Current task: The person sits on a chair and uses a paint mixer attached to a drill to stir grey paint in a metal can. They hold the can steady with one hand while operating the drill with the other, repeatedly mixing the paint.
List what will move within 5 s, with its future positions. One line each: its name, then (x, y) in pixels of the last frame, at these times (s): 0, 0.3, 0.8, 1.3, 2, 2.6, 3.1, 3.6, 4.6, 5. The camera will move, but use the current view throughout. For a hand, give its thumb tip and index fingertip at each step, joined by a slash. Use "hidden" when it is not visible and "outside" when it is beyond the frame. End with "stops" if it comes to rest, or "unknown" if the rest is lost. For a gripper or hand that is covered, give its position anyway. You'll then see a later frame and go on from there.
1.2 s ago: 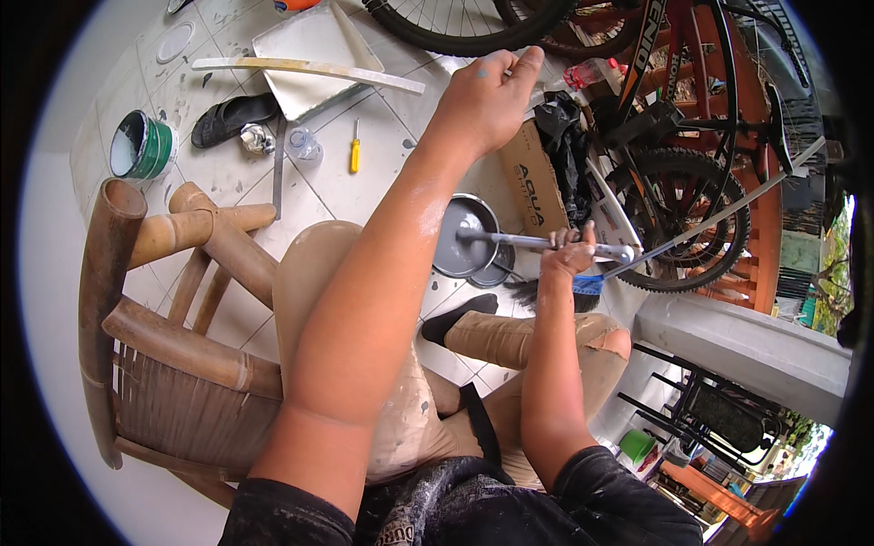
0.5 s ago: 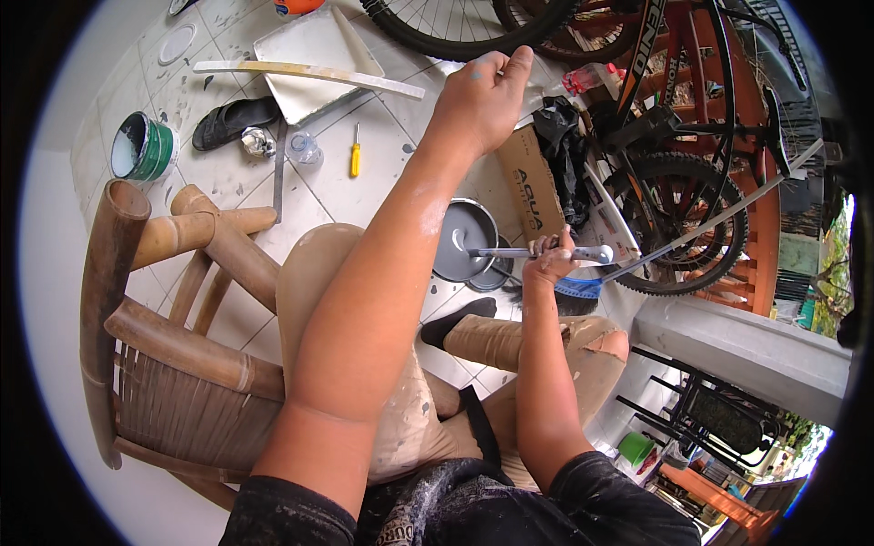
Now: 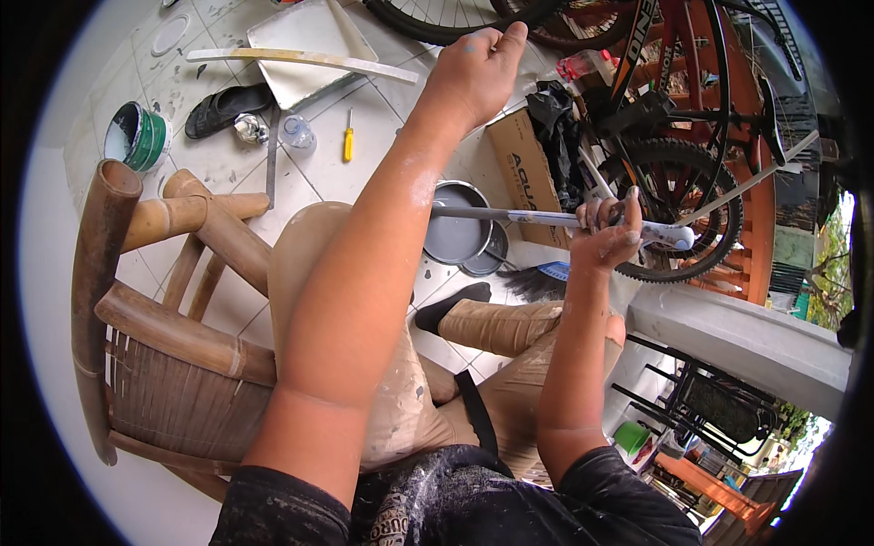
long grey stirring rod: (553, 218) (547, 214) (543, 218) (535, 250) (539, 245) (532, 244) (518, 251) (532, 241) (537, 239) (522, 250)
right hand: (637, 193)/(617, 219) (608, 186)/(591, 210) (611, 203)/(589, 222) (604, 245)/(587, 252) (609, 238)/(589, 248) (597, 230)/(576, 244) (566, 229)/(553, 243) (572, 219)/(563, 233) (594, 228)/(584, 238) (565, 231)/(555, 244)

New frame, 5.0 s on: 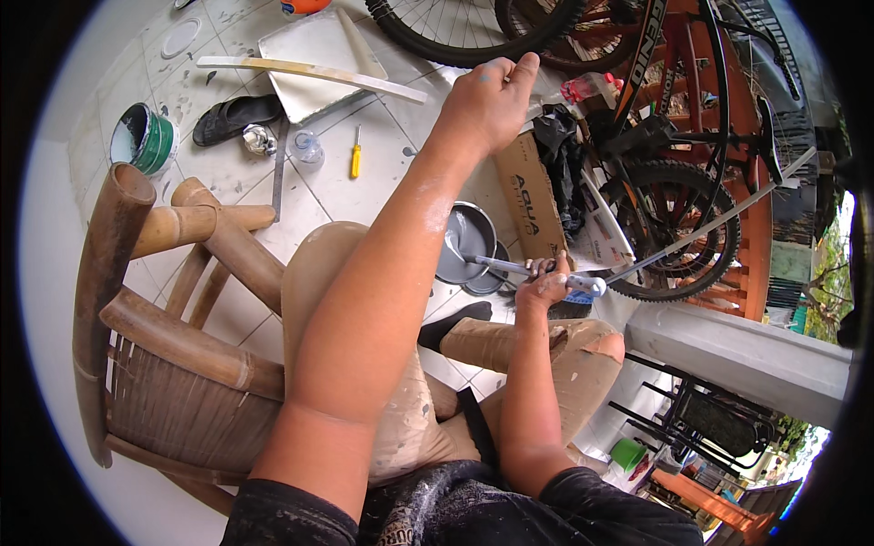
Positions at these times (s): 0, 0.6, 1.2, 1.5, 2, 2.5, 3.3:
long grey stirring rod: (524, 270) (541, 251) (552, 252) (523, 277) (538, 258) (553, 257) (550, 259)
right hand: (567, 253)/(557, 265) (603, 239)/(581, 258) (620, 245)/(601, 261) (576, 257)/(561, 269) (591, 239)/(574, 255) (625, 256)/(607, 269) (633, 263)/(616, 273)

